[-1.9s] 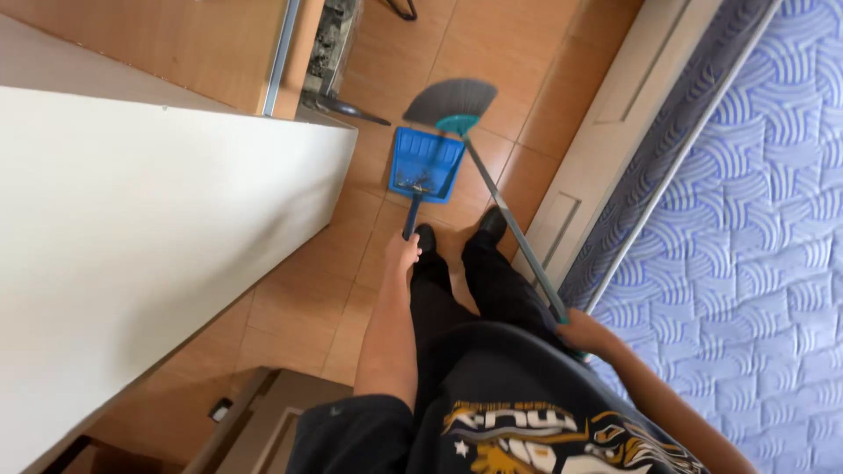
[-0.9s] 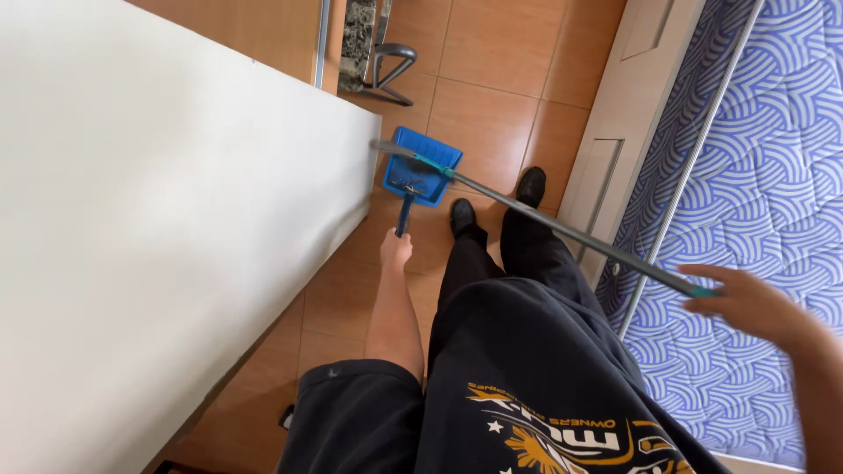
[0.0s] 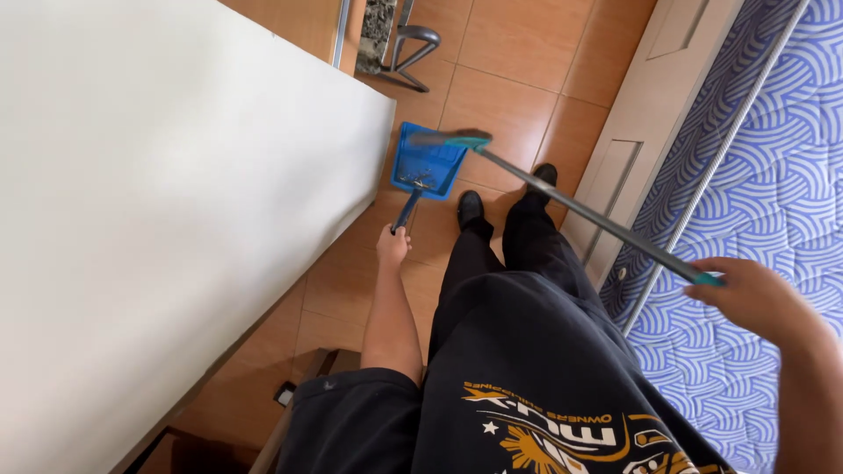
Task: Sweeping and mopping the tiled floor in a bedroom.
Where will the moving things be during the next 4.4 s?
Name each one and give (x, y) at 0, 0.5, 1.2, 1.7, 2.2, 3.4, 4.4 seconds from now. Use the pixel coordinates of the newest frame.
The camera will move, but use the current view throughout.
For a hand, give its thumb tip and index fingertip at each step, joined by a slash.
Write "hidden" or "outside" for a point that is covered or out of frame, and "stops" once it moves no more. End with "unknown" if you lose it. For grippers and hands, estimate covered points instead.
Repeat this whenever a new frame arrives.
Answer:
blue long-handled dustpan: (425, 166) (452, 159) (459, 157) (449, 164) (436, 188) (399, 264) (381, 287)
gray and teal broom: (540, 184) (501, 54) (575, 86) (559, 181) (524, 192) (464, 276) (415, 366)
left hand: (401, 229)/(397, 226) (444, 218)/(439, 217) (451, 222)/(442, 220) (432, 229)/(422, 221) (411, 247)/(399, 240) (389, 310)/(386, 298) (354, 329)/(349, 330)
right hand: (687, 291)/(691, 272) (597, 128)/(602, 126) (712, 151)/(705, 128) (653, 297)/(663, 286) (547, 299)/(558, 271) (501, 380)/(509, 351) outside

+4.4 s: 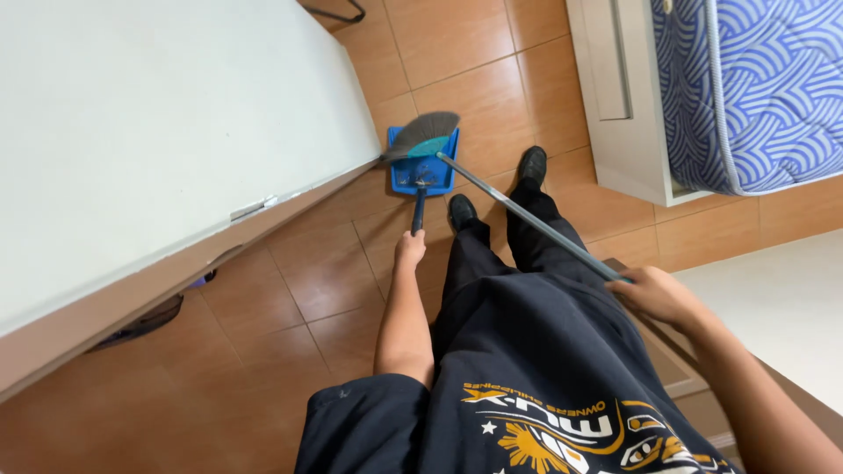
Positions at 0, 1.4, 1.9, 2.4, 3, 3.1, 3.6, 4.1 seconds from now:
blue long-handled dustpan: (421, 172) (410, 192) (409, 209) (404, 212) (400, 205) (402, 206) (405, 200) (410, 215)
gray and teal broom: (497, 195) (482, 125) (524, 206) (476, 214) (429, 164) (420, 134) (475, 211) (463, 143)
left hand: (422, 229)/(420, 238) (413, 256)/(400, 259) (410, 272)/(386, 262) (416, 277)/(394, 262) (411, 272)/(394, 262) (411, 269)/(397, 262) (409, 258)/(409, 262) (402, 282)/(400, 284)
right hand: (610, 286)/(620, 293) (536, 232)/(546, 217) (670, 289)/(664, 291) (558, 290)/(566, 276) (523, 256)/(536, 198) (490, 219)/(499, 194) (576, 284)/(568, 247) (546, 232)/(544, 205)

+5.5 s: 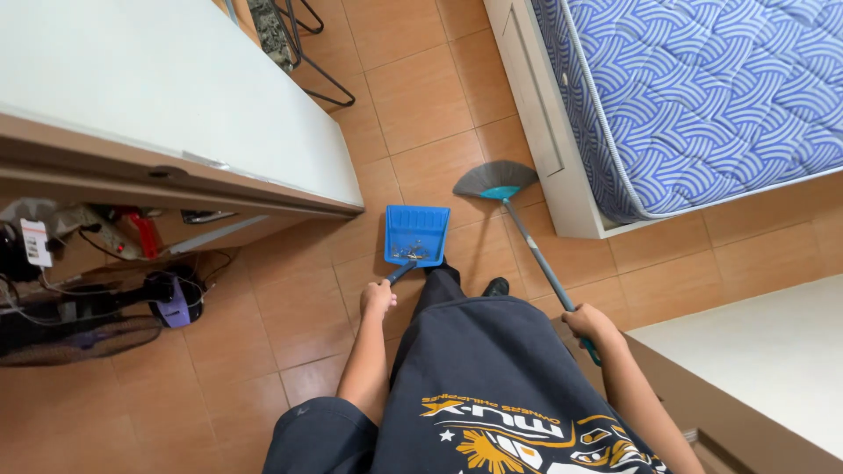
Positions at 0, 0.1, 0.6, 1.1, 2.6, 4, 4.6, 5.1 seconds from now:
blue long-handled dustpan: (415, 240) (424, 241) (451, 222) (451, 190) (452, 125) (394, 266) (397, 282) (408, 279)
gray and teal broom: (532, 246) (540, 247) (542, 187) (512, 139) outside (439, 229) (411, 267) (465, 233)
left hand: (385, 279)/(391, 292) (394, 279)/(398, 290) (420, 269)/(422, 278) (423, 226)/(420, 234) (455, 175)/(445, 181) (412, 310)/(415, 314) (428, 322)/(425, 324) (432, 328)/(429, 329)
right hand: (565, 317)/(572, 324) (579, 317)/(581, 323) (587, 255)/(596, 263) (559, 207)/(565, 213) outside (519, 244)/(512, 229) (488, 279)/(478, 264) (602, 214)/(587, 199)

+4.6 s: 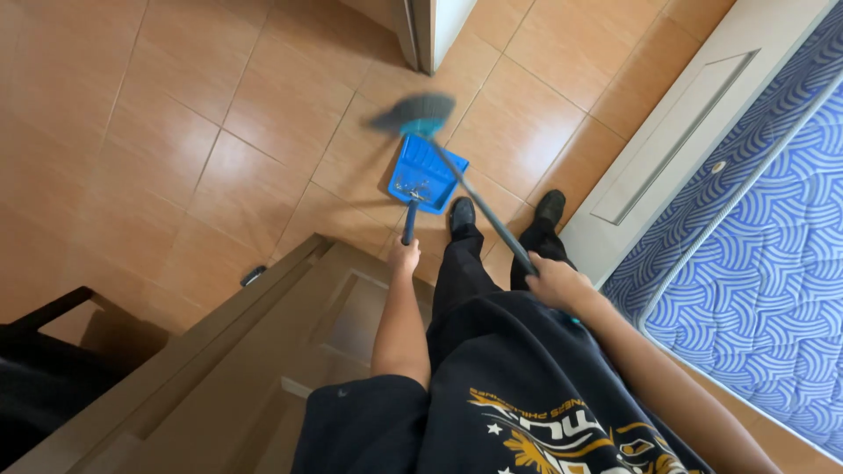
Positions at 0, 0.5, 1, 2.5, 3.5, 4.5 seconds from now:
blue long-handled dustpan: (424, 179) (434, 186) (439, 187) (523, 158) outside outside
gray and teal broom: (474, 195) (560, 223) (573, 165) (719, 205) outside outside
left hand: (416, 238)/(410, 235) (413, 244)/(408, 241) (426, 229)/(416, 234) (488, 203)/(485, 205) (595, 30)/(589, 44) outside/(718, 7)
right hand: (530, 276)/(529, 252) (699, 340)/(692, 311) (582, 254)/(584, 262) (817, 299)/(782, 273) outside outside

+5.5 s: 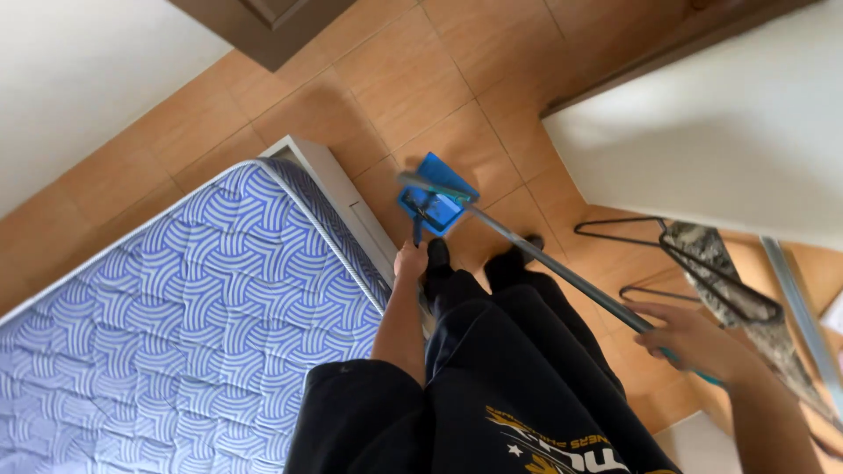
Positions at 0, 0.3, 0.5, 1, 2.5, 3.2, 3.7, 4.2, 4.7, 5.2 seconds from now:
blue long-handled dustpan: (433, 199) (445, 189) (455, 182) (456, 178) (448, 276) (451, 286) (440, 248) (398, 181) (399, 163) (400, 153)
gray and teal broom: (527, 246) (530, 95) outside (551, 144) (499, 118) (561, 281) (484, 149) (403, 87) (404, 61) (428, 87)
left hand: (422, 243)/(414, 246) (441, 244)/(428, 246) (469, 237)/(458, 242) (482, 223)/(473, 231) (484, 327)/(469, 329) (483, 324)/(471, 325) (462, 288)/(452, 290) (441, 201)/(429, 209) (439, 189)/(434, 199) (441, 182)/(435, 192)
right hand: (633, 339)/(621, 310) (667, 173)/(657, 145) (599, 37)/(606, 38) (660, 151)/(666, 152) (591, 157)/(596, 146) (745, 272)/(696, 253) (637, 144)/(617, 139) (506, 107)/(492, 92) outside (538, 69)/(532, 65)

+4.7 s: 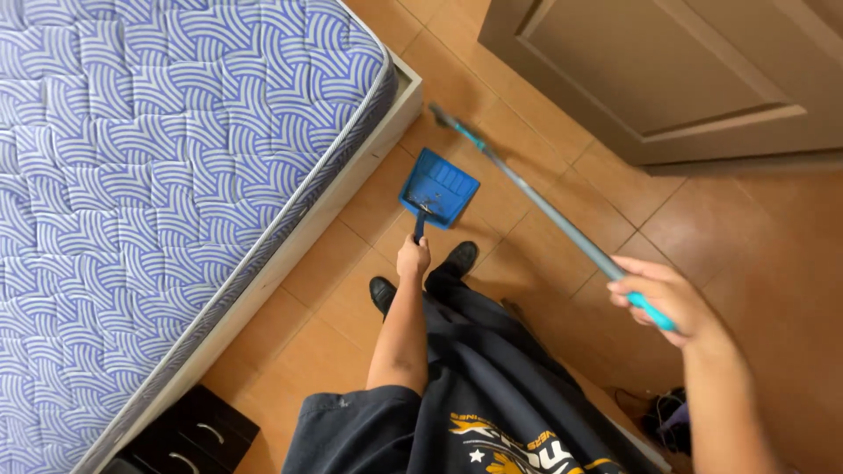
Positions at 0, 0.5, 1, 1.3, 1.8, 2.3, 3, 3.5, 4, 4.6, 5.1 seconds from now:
blue long-handled dustpan: (436, 194) (446, 193) (428, 227) (422, 220) (411, 198) (415, 188) (470, 178) (484, 180) (498, 145) (475, 115) (485, 108)
gray and teal broom: (527, 188) (510, 208) (526, 179) (496, 179) (497, 151) (468, 240) (556, 205) (597, 205) (580, 89) (560, 46) outside
left hand: (424, 238)/(413, 235) (430, 239)/(419, 235) (412, 280)/(400, 276) (415, 267)/(404, 269) (394, 256)/(386, 254) (394, 238)/(384, 238) (432, 220)/(424, 218) (453, 207)/(445, 214) (479, 169)/(472, 177) (484, 154)/(477, 161) (511, 144)/(505, 157)
right hand: (615, 288)/(598, 266) (548, 299)/(550, 293) (593, 270)/(586, 257) (523, 273)/(530, 264) (538, 255)/(538, 245) (501, 343)/(503, 327) (519, 294)/(524, 296) (682, 338)/(662, 317) (681, 206)/(669, 189) (693, 98)/(669, 92) (591, 1)/outside

